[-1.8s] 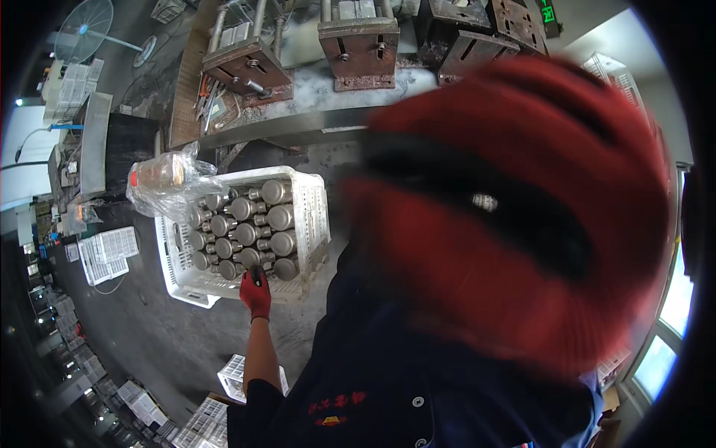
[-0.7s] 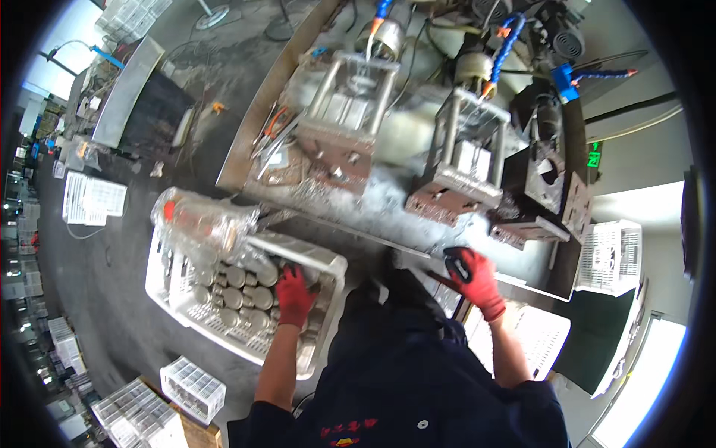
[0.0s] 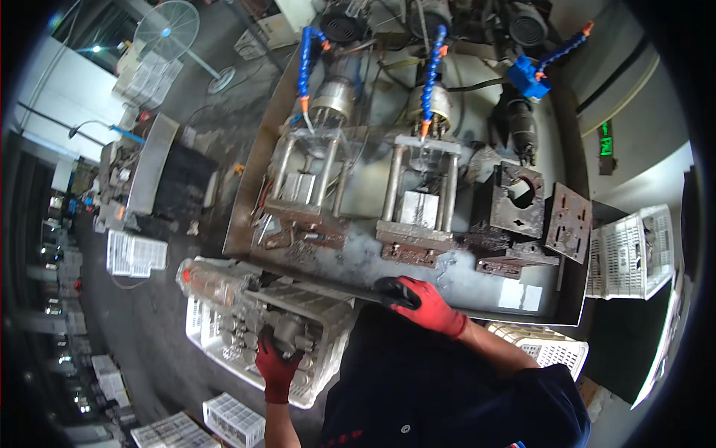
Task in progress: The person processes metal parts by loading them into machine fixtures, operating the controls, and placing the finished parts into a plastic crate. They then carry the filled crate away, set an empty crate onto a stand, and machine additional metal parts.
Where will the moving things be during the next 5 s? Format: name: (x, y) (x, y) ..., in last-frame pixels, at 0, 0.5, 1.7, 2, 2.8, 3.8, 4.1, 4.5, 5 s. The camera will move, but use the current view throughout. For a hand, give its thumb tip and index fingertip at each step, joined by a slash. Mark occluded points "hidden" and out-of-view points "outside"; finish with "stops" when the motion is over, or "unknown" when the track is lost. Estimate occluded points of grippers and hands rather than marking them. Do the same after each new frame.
steel valve body: (290, 333) (374, 272) (418, 171) (409, 170) (411, 168) (415, 162) (434, 167) (424, 171) (424, 171)
left hand: (305, 349)/(271, 325) (346, 305)/(327, 279) (403, 178)/(394, 162) (411, 181)/(401, 169) (414, 174)/(407, 163) (391, 180)/(379, 159) (231, 298)/(210, 286) (258, 328)/(242, 317) (303, 336)/(294, 333)
right hand: (391, 306)/(389, 281) (391, 300)/(402, 245) (486, 297)/(499, 278) (488, 295)/(499, 279) (489, 299)/(497, 283) (434, 169)/(433, 149) (442, 169)/(440, 145) (413, 199)/(406, 180) (393, 294)/(395, 274)

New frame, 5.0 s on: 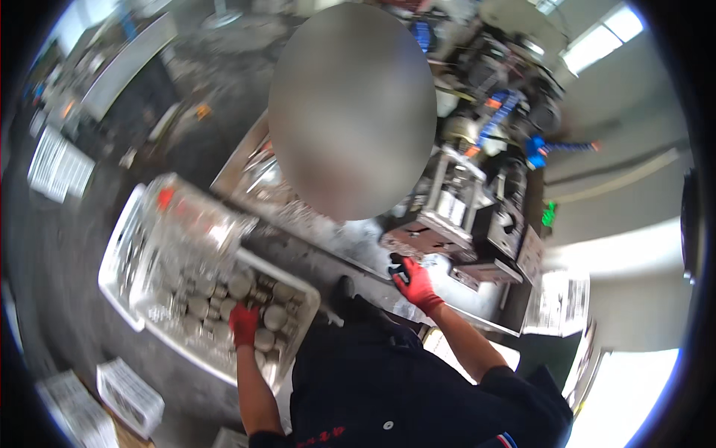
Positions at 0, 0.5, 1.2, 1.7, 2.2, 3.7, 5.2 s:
steel valve body: (248, 307) (280, 279) (382, 114) (363, 117) (368, 119) (388, 124) (391, 122)
left hand: (271, 295)/(259, 290) (276, 280)/(266, 277) (366, 108)/(366, 95) (367, 129)/(362, 118) (371, 129)/(366, 115) (309, 158)/(295, 128) (261, 319)/(254, 305)
right hand: (404, 275)/(409, 258) (397, 276)/(401, 260) (452, 292)/(462, 278) (449, 289)/(455, 278) (449, 289)/(454, 279) (391, 131)/(395, 115) (420, 281)/(428, 272)

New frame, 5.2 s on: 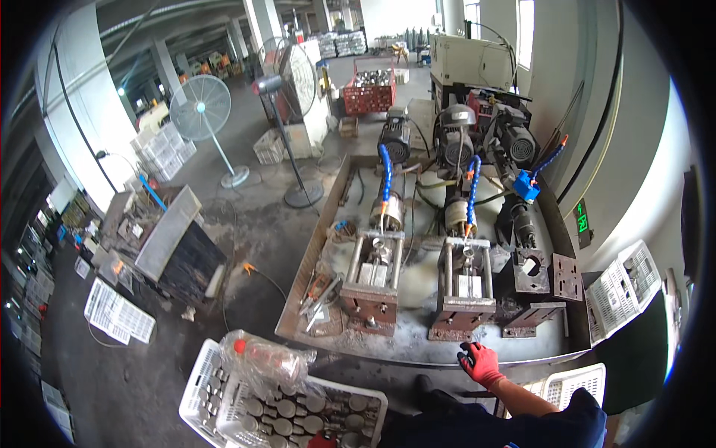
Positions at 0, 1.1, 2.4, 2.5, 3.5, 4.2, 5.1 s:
white plastic crate: (562, 391) (562, 391) (562, 391) (562, 391) (562, 391) (562, 391) (560, 414)
left hand: (338, 439)/(329, 430) (371, 341)/(353, 326) (363, 337)/(346, 318) (362, 338)/(345, 318) (362, 338)/(344, 318) (350, 332)/(336, 311) (352, 329)/(340, 309)
right hand: (460, 358)/(465, 347) (518, 347)/(521, 333) (514, 346)/(516, 337) (514, 346)/(516, 337) (514, 346)/(516, 337) (511, 343)/(515, 338) (527, 405)/(537, 397)

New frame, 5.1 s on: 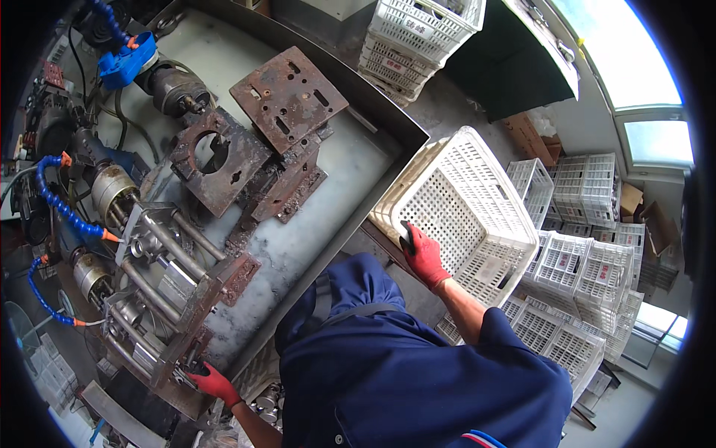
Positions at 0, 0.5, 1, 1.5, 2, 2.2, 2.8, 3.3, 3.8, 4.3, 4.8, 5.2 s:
steel valve body: (145, 244) (145, 244) (145, 244) (145, 244) (151, 233) (154, 233) (151, 219) (158, 231) (148, 237) (155, 221) (152, 216) (161, 207)
short metal rod: (190, 368) (190, 368) (190, 368) (190, 368) (190, 368) (190, 368) (181, 369) (203, 372) (123, 312) (127, 266) (124, 269) (127, 258)
white plastic crate: (456, 218) (458, 216) (459, 214) (445, 200) stops
left hand: (201, 361)/(179, 368) (201, 359)/(180, 367) (200, 359)/(180, 366) (210, 357)/(188, 365) (207, 353)/(188, 359) (211, 352)/(192, 357) (197, 343)/(183, 350) (214, 355)/(205, 356) (144, 313)/(131, 303) (162, 260)/(136, 255) stops
right hand: (403, 242)/(407, 224) (401, 239)/(405, 221) (396, 238)/(400, 219) (279, 277)/(251, 247) (154, 238)/(153, 228) (156, 238)/(155, 230) (155, 225)/(153, 214) (157, 237)/(160, 224) (152, 240)/(151, 234) (158, 217)/(156, 214) (156, 216)/(153, 212) (162, 214)/(157, 208)

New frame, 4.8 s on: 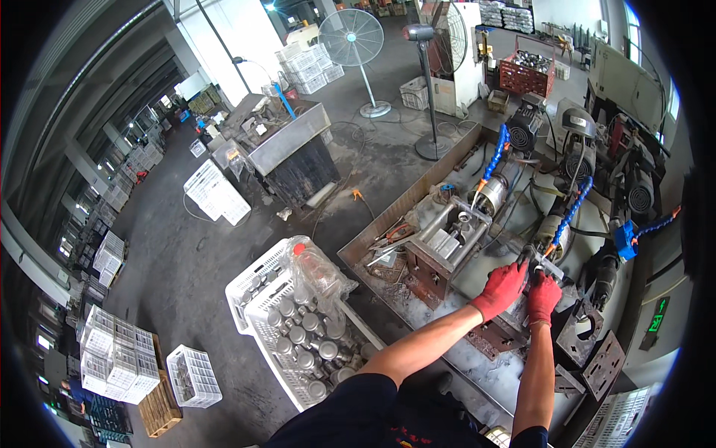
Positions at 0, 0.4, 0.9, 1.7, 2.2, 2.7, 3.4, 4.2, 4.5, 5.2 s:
steel valve body: (536, 276) (544, 286) (532, 278) (584, 346) (589, 336) (593, 403) outside outside hidden hidden
short metal rod: (524, 258) (534, 265) (426, 279) (416, 286) stops
left hand: (521, 285)/(524, 263) (525, 292)/(531, 268) (423, 287)/(424, 268) (414, 293)/(409, 275) (410, 360)/(419, 341) (440, 397)/(453, 383) (428, 396)/(437, 383) (418, 409)/(421, 397) (398, 394)/(400, 382) (359, 370)/(360, 363)
right hand: (537, 280)/(538, 276) (541, 287)/(543, 282) (527, 285)/(534, 274) (597, 366)/(591, 371) (580, 345)/(600, 338) (586, 417)/(601, 413) outside outside (575, 386)/(585, 372) (447, 257)/(453, 239)

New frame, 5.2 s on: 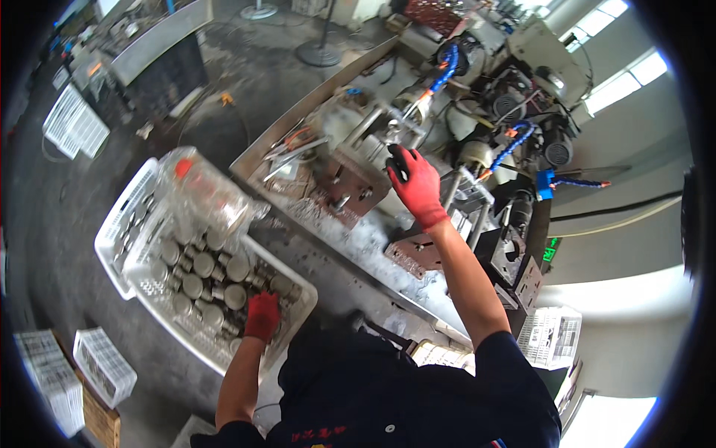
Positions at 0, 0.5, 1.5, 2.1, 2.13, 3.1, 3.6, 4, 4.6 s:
steel valve body: (390, 134) (395, 130) (463, 166) (527, 261) stops
steel valve body: hidden (268, 327) (316, 250) (381, 126) (390, 125) (370, 133) stops
left hand: (277, 309)/(275, 299) (272, 335)/(265, 326) (300, 259)/(296, 244) (364, 122)/(372, 101) (369, 120)/(376, 100) (370, 138)/(367, 123) stops
right hand: (390, 168)/(397, 149) (394, 131)/(402, 132) (495, 183)/(496, 181) (529, 298)/(527, 301) (531, 304)/(530, 305) (451, 325)/(457, 320) (467, 317)/(472, 309) (476, 283)/(484, 263) (472, 286)/(482, 269)

